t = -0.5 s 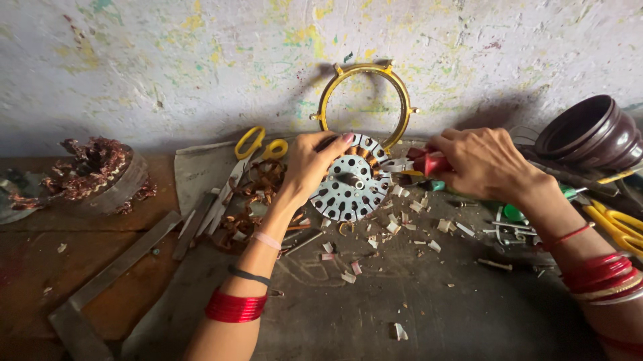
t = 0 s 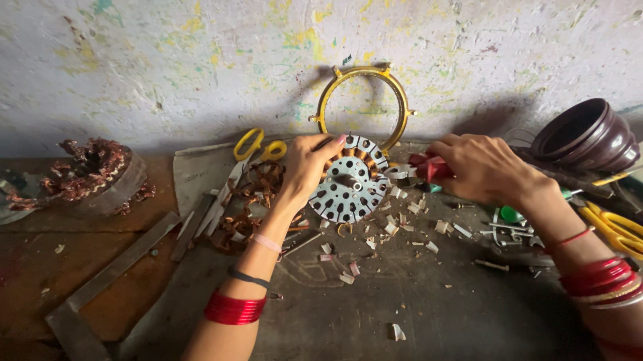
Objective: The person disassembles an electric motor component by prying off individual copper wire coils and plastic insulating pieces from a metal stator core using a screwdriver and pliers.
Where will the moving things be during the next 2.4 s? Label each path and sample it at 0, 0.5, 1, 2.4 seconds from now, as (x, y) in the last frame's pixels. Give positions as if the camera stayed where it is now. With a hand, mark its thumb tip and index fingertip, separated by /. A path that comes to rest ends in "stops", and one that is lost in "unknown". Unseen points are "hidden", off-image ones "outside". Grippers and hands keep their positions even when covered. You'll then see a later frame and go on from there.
left hand: (342, 138)/(343, 154) (342, 138)/(345, 151) (344, 137)/(345, 153) (359, 145)/(351, 160)
right hand: (441, 176)/(438, 156) (436, 176)/(434, 152) (425, 174)/(447, 163) (446, 176)/(448, 176)

